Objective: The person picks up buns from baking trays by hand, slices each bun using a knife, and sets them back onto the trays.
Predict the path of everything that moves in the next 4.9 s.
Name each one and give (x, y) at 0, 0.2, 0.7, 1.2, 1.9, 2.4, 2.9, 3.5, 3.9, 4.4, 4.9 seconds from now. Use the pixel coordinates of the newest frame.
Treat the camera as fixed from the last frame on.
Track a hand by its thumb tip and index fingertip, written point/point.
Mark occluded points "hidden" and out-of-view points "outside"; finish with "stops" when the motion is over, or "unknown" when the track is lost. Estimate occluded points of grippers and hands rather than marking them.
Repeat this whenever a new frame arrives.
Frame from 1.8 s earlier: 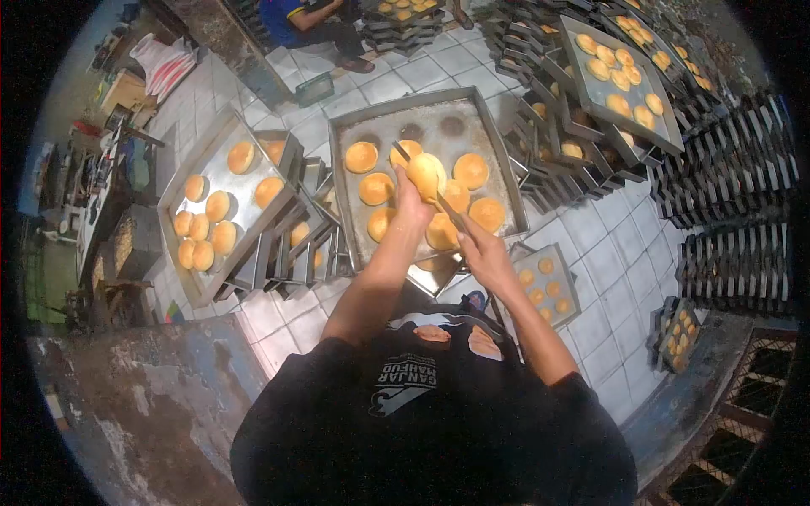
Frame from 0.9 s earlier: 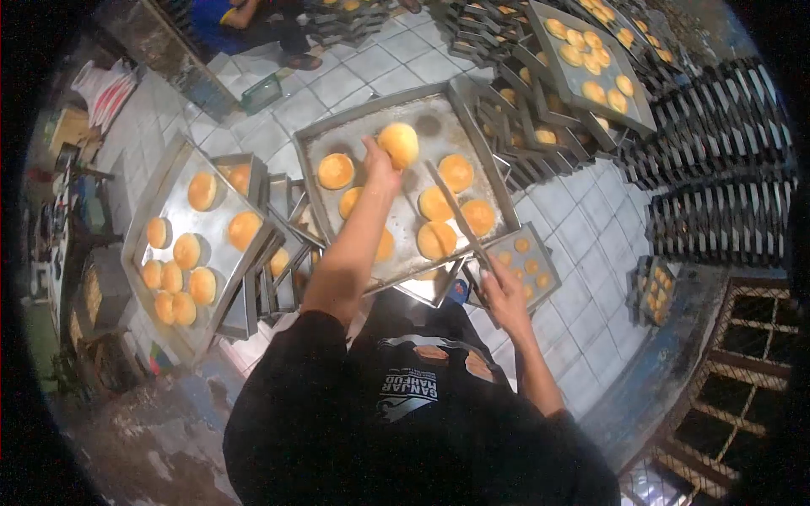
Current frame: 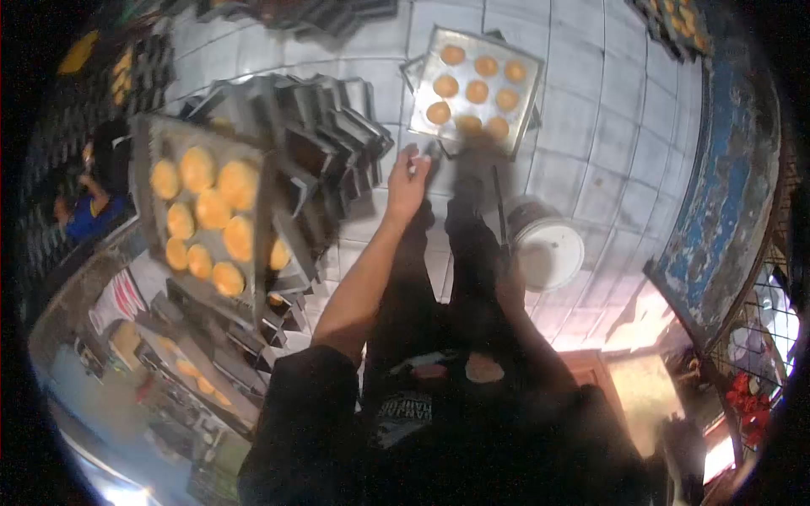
long serrated knife: (501, 218) (511, 233) (535, 246) (523, 261) (217, 505) (96, 335) (84, 293) (134, 310) (153, 346) (141, 348) (159, 353)
square metal baking tray: (477, 92) (477, 92) (476, 100) (511, 136) (195, 241) (183, 212) stops
round golden bun: (497, 128) (497, 128) (501, 129) (557, 188) (280, 261) (220, 251) (220, 256) (171, 281) (153, 297) (164, 295) (167, 295)
round golden bun: (468, 125) (468, 125) (472, 128) (522, 193) (264, 270) (218, 254) (204, 287) stops
round golden bun: (438, 113) (438, 113) (441, 115) (475, 179) (220, 302) (186, 278) stops
round golden bun: (445, 86) (445, 86) (447, 88) (475, 133) (179, 256) (163, 235) (163, 243) stops
round golden bun: (477, 92) (477, 92) (478, 93) (518, 137) (191, 233) (175, 214) stops
round golden bun: (506, 99) (506, 99) (506, 99) (555, 141) (207, 214) (182, 201) (191, 186) stops
round golden bun: (452, 54) (452, 54) (458, 63) (468, 78) (133, 212) (136, 194) (136, 203) stops
round golden bun: (486, 66) (486, 66) (498, 76) (518, 94) (145, 191) (148, 178) stops
round golden bun: (514, 72) (514, 72) (529, 81) (551, 96) (161, 136) (154, 151) (161, 138) stops
left hand: (422, 159)/(411, 150) (427, 128)/(410, 126) (420, 109)/(417, 116) (438, 187)/(431, 190) (202, 333)/(217, 328) (170, 304)/(172, 301) (197, 245)/(197, 234) (154, 292)/(155, 276) (138, 307)/(139, 290) (143, 296)/(143, 283) (150, 294)/(149, 283)
right hand: (498, 262)/(503, 259) (498, 272)/(503, 274) (514, 271)/(515, 277) (557, 274)/(560, 262) (378, 451)/(382, 422) (187, 381)/(188, 361) (151, 345)/(152, 328) (179, 336)/(162, 304) (202, 368)/(174, 353) (180, 366)/(154, 352) (198, 377)/(173, 355)

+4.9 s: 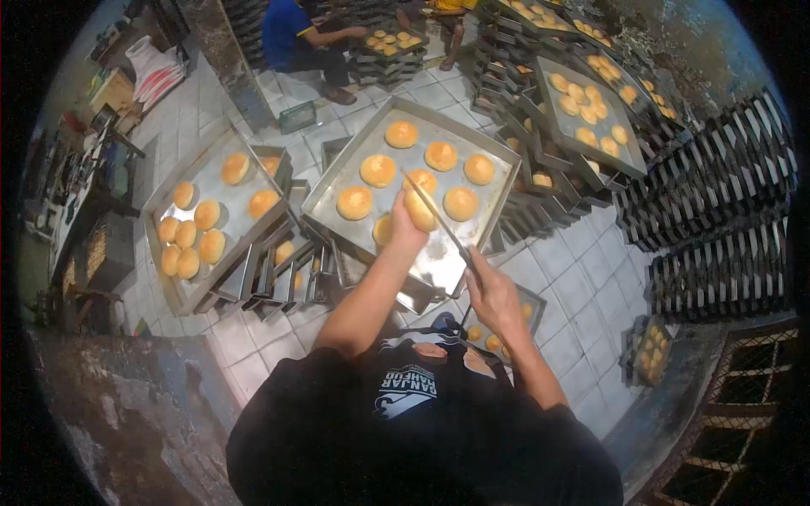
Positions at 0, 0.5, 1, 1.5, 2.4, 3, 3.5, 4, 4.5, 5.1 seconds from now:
long serrated knife: (444, 225) (453, 239) (454, 224) (461, 236) (449, 242) (509, 266) (453, 237) (452, 210) (469, 184) (438, 224)
round golden bun: (420, 209) (424, 211) (445, 220) (441, 218) (437, 224) (447, 249) stops
round golden bun: (385, 230) (385, 230) (385, 230) (385, 230) (385, 230) (385, 230) (408, 242) (417, 184) (451, 201) (403, 190)
left hand: (406, 185)/(418, 186) (409, 187)/(422, 188) (416, 193)/(438, 193) (412, 197)/(438, 195) (411, 213)/(434, 211) (426, 210)/(421, 209) (422, 240)/(412, 228) (384, 162)/(410, 163) (424, 171)/(441, 175) (391, 168)/(402, 169)
right hand: (468, 273)/(474, 248) (475, 288)/(479, 264) (475, 274)/(479, 253) (484, 278)/(485, 256) (471, 279)/(470, 260) (515, 321)/(515, 307) (465, 292)/(465, 275) (473, 276)/(477, 250) (487, 252)/(492, 227) (461, 279)/(467, 255)

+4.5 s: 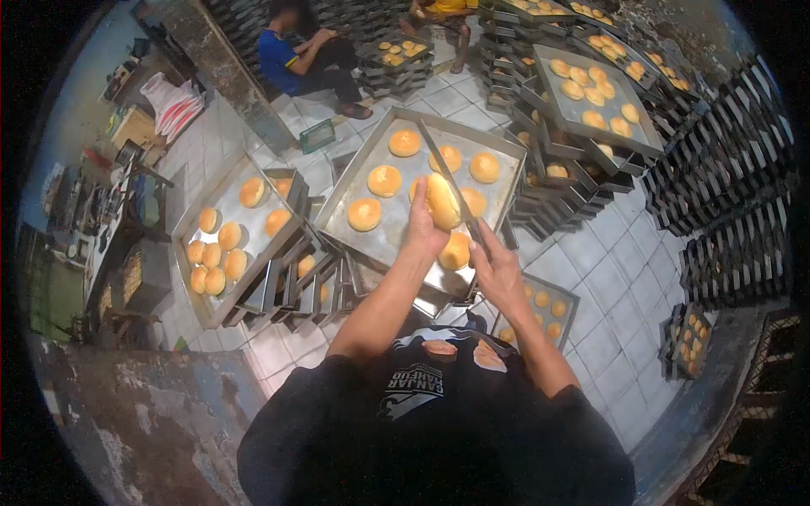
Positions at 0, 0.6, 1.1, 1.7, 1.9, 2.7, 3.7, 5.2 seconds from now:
long serrated knife: (452, 183) (427, 226) (418, 220) (425, 233) (435, 250) (422, 237) (420, 201) (414, 225)
round golden bun: (442, 202) (399, 196) (420, 221) (420, 219) (416, 214) (410, 211) (410, 233) (410, 233)
round golden bun: (364, 214) (364, 214) (364, 214) (364, 214) (364, 214) (364, 214) (378, 216) (387, 210)
left hand: (413, 176)/(433, 178) (382, 178)/(394, 177) (403, 194)/(409, 193) (399, 191)/(411, 193) (394, 188)/(408, 190) (382, 190)/(402, 192) (385, 211)/(377, 200) (374, 188)/(381, 188)
right hand: (476, 250)/(482, 224) (453, 279)/(460, 255) (437, 273)/(445, 251) (445, 278)/(450, 255) (457, 293)/(461, 271) (443, 276)/(445, 256) (438, 252)/(440, 242) (445, 266)/(445, 242)

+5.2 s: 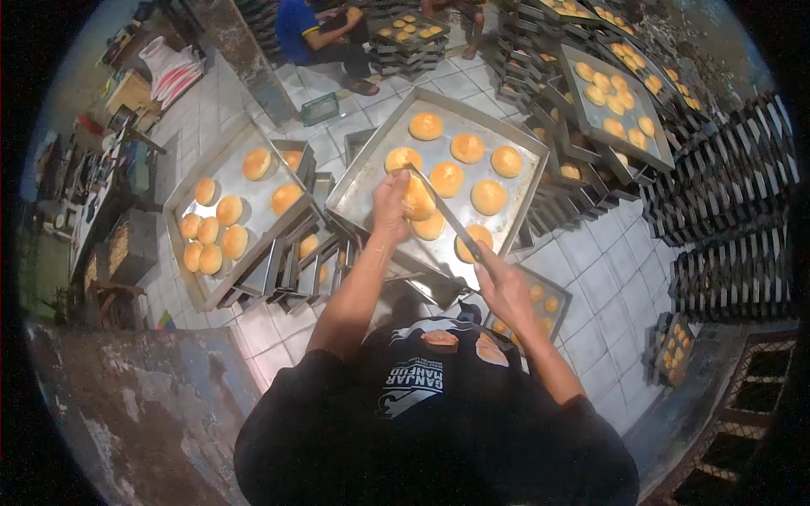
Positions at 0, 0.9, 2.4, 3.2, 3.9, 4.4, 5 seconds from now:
long serrated knife: (449, 218) (433, 208) (390, 213) (488, 234) (440, 200) (444, 188) (445, 209)
round golden bun: (416, 197) (430, 210) (388, 196) (368, 200) stops
round golden bun: (402, 162) (402, 162) (402, 162) (417, 166) (396, 174) (418, 181) (419, 194)
left hand: (406, 172)/(412, 173) (417, 179)/(419, 177) (357, 184)/(371, 184) (427, 170)/(409, 154) (366, 158)/(389, 155) (396, 156)/(412, 160) (402, 167)/(413, 171)
right hand: (478, 263)/(480, 238) (460, 247)/(460, 224) (412, 242)/(417, 232) (501, 282)/(500, 275) (474, 255)/(474, 227) (479, 241)/(479, 216) (475, 260)/(478, 236)

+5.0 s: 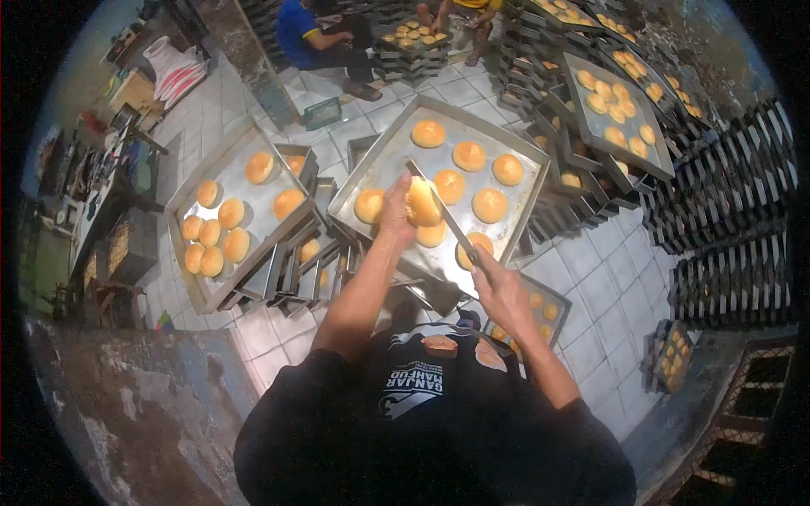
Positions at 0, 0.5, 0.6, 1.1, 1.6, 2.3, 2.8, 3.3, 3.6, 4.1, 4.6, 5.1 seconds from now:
long serrated knife: (447, 218) (441, 207) (440, 209) (433, 217) (422, 212) (486, 254) (511, 242) (469, 203) (466, 209) (465, 197) (466, 175) (470, 194)
round golden bun: (421, 201) (433, 203) (424, 196) (409, 188) (413, 188) (397, 167) (389, 170) stops
round golden bun: (448, 186) (448, 186) (448, 186) (448, 186) (448, 186) (448, 186) (460, 195) (427, 182) (432, 178) (446, 182) (461, 190) (455, 187)
left hand: (405, 174)/(416, 178) (411, 176)/(423, 181) (401, 171)/(418, 176) (383, 169)/(406, 169) (379, 176)/(402, 171) (401, 151)/(396, 148) (474, 201)/(462, 187) (403, 162)/(425, 163) (406, 157)/(428, 162) (423, 155)/(440, 162) (436, 158)/(450, 166) (435, 157)/(447, 160)
right hand: (476, 268)/(479, 244) (461, 251)/(465, 228) (463, 251)/(466, 228) (454, 253)/(456, 231) (440, 247)/(442, 228) (498, 296)/(500, 281) (520, 294)/(521, 280) (495, 262)/(498, 235) (488, 262)/(492, 236) (485, 253)/(489, 229) (488, 235)/(494, 213) (492, 236)/(493, 213)

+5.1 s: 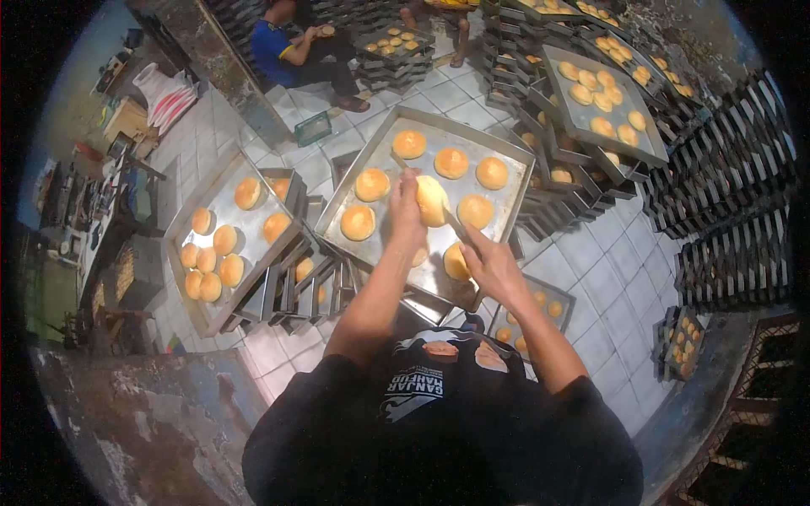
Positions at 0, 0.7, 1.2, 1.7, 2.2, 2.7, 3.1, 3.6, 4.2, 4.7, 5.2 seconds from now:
long serrated knife: (442, 207) (432, 206) (416, 200) (501, 267) (518, 248) (468, 221) (470, 198) (425, 203) (391, 255) (419, 227) (440, 205)
round golden bun: (430, 200) (431, 201) (423, 201) (412, 187) (410, 198) stops
round golden bun: (475, 211) (475, 211) (475, 211) (475, 211) (483, 223) (434, 195) (456, 210) (420, 215) (352, 236) (401, 215) (440, 205)
left hand: (406, 172)/(421, 173) (400, 172)/(416, 175) (391, 179)/(410, 182) (428, 170)/(420, 167) (493, 223)/(485, 211) (412, 173)/(429, 175) (435, 179)/(448, 187) (406, 184)/(413, 188) (329, 208)/(341, 213) (368, 188)/(383, 189) (407, 178)/(429, 182)
right hand: (467, 248)/(468, 225) (457, 246)/(459, 225) (436, 238)/(440, 223) (513, 310)/(513, 297) (521, 296)/(522, 282) (494, 274)/(497, 252) (497, 256)/(501, 235) (464, 254)/(462, 233) (428, 282)/(417, 260) (456, 266)/(453, 244) (464, 253)/(466, 236)

